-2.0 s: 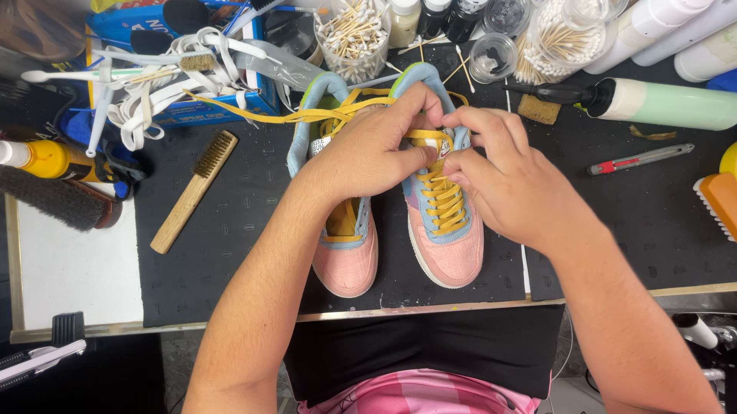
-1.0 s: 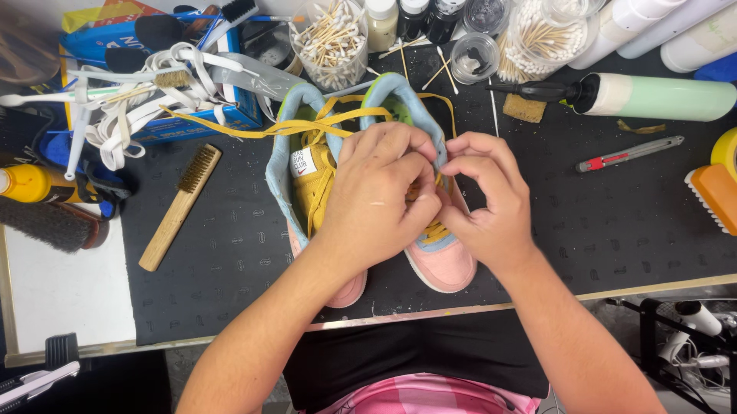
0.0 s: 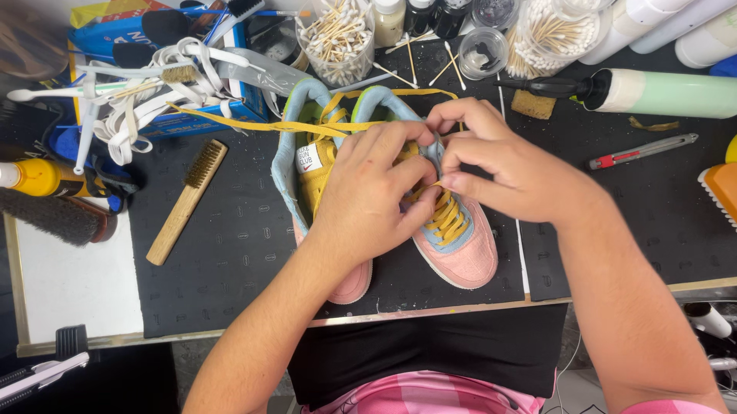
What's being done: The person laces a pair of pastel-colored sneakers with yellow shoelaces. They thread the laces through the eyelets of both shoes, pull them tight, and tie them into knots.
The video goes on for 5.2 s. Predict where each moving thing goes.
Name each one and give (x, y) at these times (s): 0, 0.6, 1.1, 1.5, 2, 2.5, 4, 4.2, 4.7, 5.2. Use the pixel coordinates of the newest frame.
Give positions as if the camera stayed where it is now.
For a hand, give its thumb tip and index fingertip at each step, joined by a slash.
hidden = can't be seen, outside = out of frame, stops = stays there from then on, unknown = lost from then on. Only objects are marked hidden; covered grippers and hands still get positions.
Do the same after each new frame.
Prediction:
pastel pink and blue sneaker: (435, 195) (435, 195) (427, 193) (420, 192) (419, 191) (422, 192) (417, 190) (417, 190) (409, 197) (413, 202)
yellow shoelace: (442, 207) (432, 193) (424, 193) (420, 189) (419, 189) (421, 192) (415, 189) (415, 189) (408, 191) (410, 165)
left hand: (437, 200)/(427, 181) (409, 155)/(399, 144) (386, 116)/(374, 119) (411, 111)/(398, 109) (425, 184)/(423, 146) (439, 162)/(425, 143) (420, 130)/(403, 129) (420, 136)/(408, 126) (415, 96)/(404, 96) (387, 164)/(387, 129)
right hand: (447, 187)/(457, 182) (450, 184)/(456, 181) (443, 170)/(450, 164) (447, 163)/(445, 154) (436, 176)/(434, 169) (434, 178)/(434, 166) (450, 171)/(447, 147) (449, 172)/(447, 147) (436, 165)/(436, 127) (395, 164)/(402, 142)

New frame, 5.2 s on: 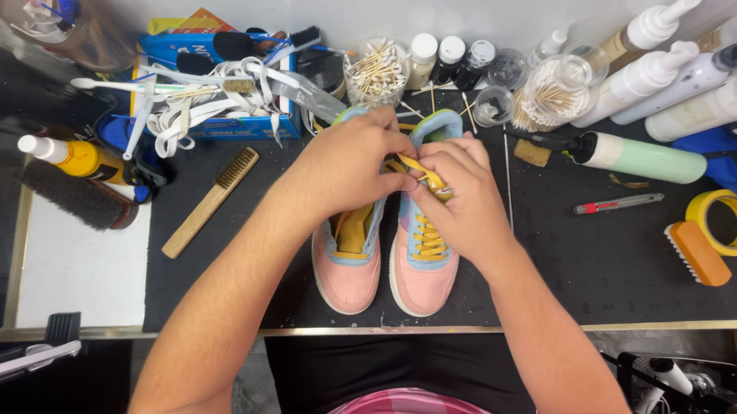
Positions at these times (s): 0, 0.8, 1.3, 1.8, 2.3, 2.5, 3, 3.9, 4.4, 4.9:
pastel pink and blue sneaker: (427, 221) (427, 208) (427, 208) (427, 208) (427, 208) (427, 208) (437, 205) (607, 243) (590, 234) (590, 234)
pastel pink and blue sneaker: (350, 224) (350, 224) (350, 224) (350, 224) (350, 224) (350, 224) (353, 209) (405, 227) (405, 227) (393, 205)
yellow shoelace: (426, 190) (443, 184) (450, 188) (438, 186) (434, 187) (436, 184) (452, 194) (640, 232) (601, 231) (601, 231)
yellow shoelace: (351, 230) (351, 230) (351, 230) (351, 230) (351, 230) (351, 230) (351, 230) (351, 230) (404, 198) (299, 210)
left hand: (407, 187)/(410, 158) (348, 88)/(356, 87) (448, 149)/(448, 146) (386, 150)/(399, 131) (426, 147)/(433, 145) (404, 141)/(422, 132) (339, 244)/(310, 205) (399, 248)/(359, 209) (403, 170)/(393, 163) (141, 129)/(165, 137)
right hand: (413, 188)/(421, 170) (491, 187)/(501, 163) (513, 146)/(515, 134) (466, 166)/(455, 152) (472, 169)/(471, 149) (468, 159)/(468, 132) (402, 223)/(474, 152) (608, 262)/(648, 200) (582, 258)/(633, 242) (382, 256)/(428, 198)

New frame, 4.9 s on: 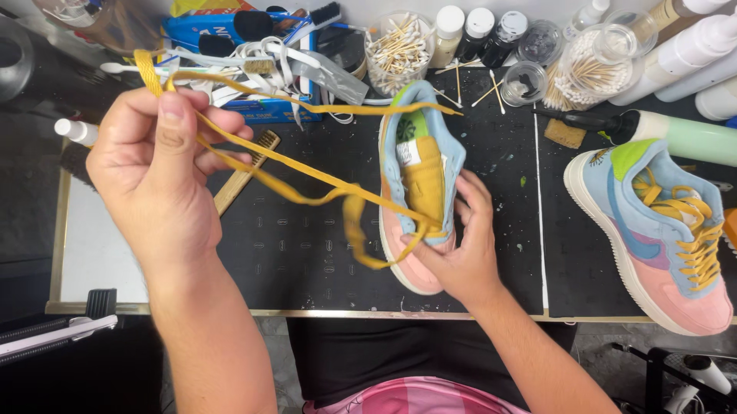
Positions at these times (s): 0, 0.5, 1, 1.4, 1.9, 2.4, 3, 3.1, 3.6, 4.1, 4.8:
yellow shoelace: (328, 184) (318, 192) (411, 223) (395, 235) (356, 262) (410, 214) (407, 228) (410, 227) (405, 223) (417, 217) (440, 224)
left hand: (171, 96)/(195, 107) (152, 124)/(152, 120) (190, 184)/(166, 174) (270, 209)/(261, 195) (272, 220)/(270, 215) (366, 228)/(361, 224) (392, 220)/(386, 216) (394, 221)/(387, 217) (402, 222)/(393, 213) (402, 216)/(410, 202) (401, 214)/(407, 204)
right hand: (406, 241)/(457, 182) (426, 266)/(424, 253) (715, 233)/(691, 236) (622, 209)/(622, 204) (462, 207)/(457, 196) (438, 222)/(435, 210) (434, 231)/(434, 225) (443, 222)/(443, 214) (417, 223)/(412, 210) (522, 185)/(519, 184) (656, 213)/(665, 203)

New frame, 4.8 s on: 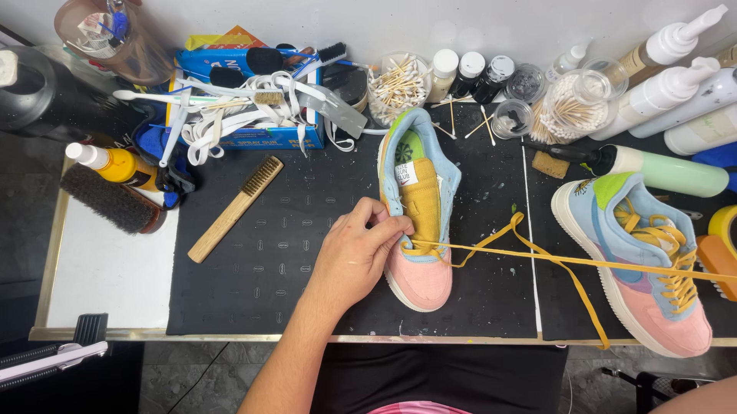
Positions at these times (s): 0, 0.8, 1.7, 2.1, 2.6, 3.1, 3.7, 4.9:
pastel pink and blue sneaker: (417, 209) (422, 203) (421, 206) (424, 204) (423, 209) (423, 209) (423, 209) (429, 199)
yellow shoelace: (438, 246) (438, 238) (438, 236) (442, 236) (451, 232) (422, 256) (426, 253) (452, 261)
left hand: (403, 235)/(409, 227) (406, 246)/(402, 232) (410, 247)/(405, 233) (418, 245)/(415, 228) (345, 205)/(352, 192) (123, 190)/(56, 168) (519, 362)/(511, 303) (440, 247)/(445, 231)
right hand: (634, 236)/(641, 227) (475, 235)/(480, 236) (499, 213)/(499, 212) (507, 223)/(515, 212) (519, 249)/(525, 222) (551, 287)/(555, 262) (554, 239)/(570, 229) (488, 274)/(489, 269)

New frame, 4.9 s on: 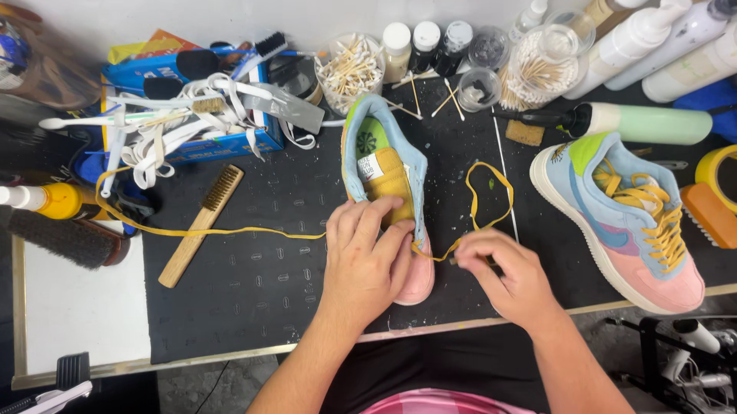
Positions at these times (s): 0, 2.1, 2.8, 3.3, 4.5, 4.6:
yellow shoelace: (426, 252) (381, 241) (406, 242) (401, 238) (385, 238) (383, 237)
left hand: (407, 243)/(409, 225) outside (407, 254)/(396, 247) (398, 248)/(394, 240) (368, 233)/(357, 232) (365, 226)/(355, 231)
right hand: (464, 260)/(464, 255) (423, 225)/(416, 215) (426, 231)/(416, 217) (423, 241)/(411, 231) (406, 241)/(410, 234) (406, 241)/(408, 234)

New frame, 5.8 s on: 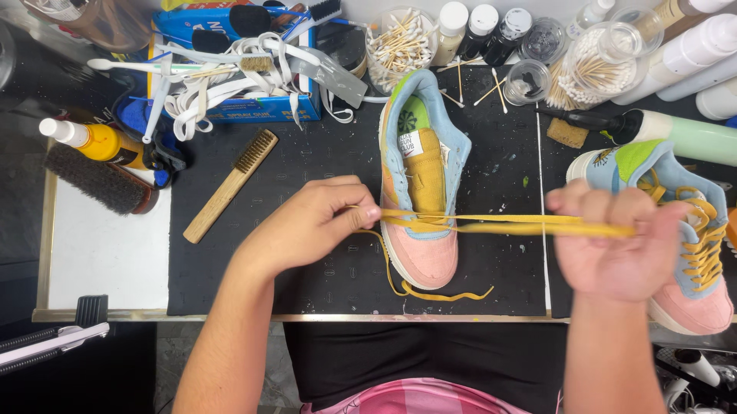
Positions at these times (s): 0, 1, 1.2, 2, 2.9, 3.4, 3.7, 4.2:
yellow shoelace: (432, 221) (427, 215) (419, 222) (423, 224) (406, 221) (432, 210) (435, 213) (439, 218)
left hand: (374, 215)/(365, 221) (328, 231)/(330, 218) (362, 224)/(368, 205) (364, 212)/(361, 204) (405, 213)/(403, 189) (406, 209)/(417, 196) (402, 207)/(416, 199) (405, 222)/(417, 200)
right hand: (683, 207)/(620, 246) (460, 219)/(456, 194) (429, 226)/(428, 210) (438, 225)/(434, 216) (420, 212)/(418, 202) (592, 153)/(581, 157) unknown

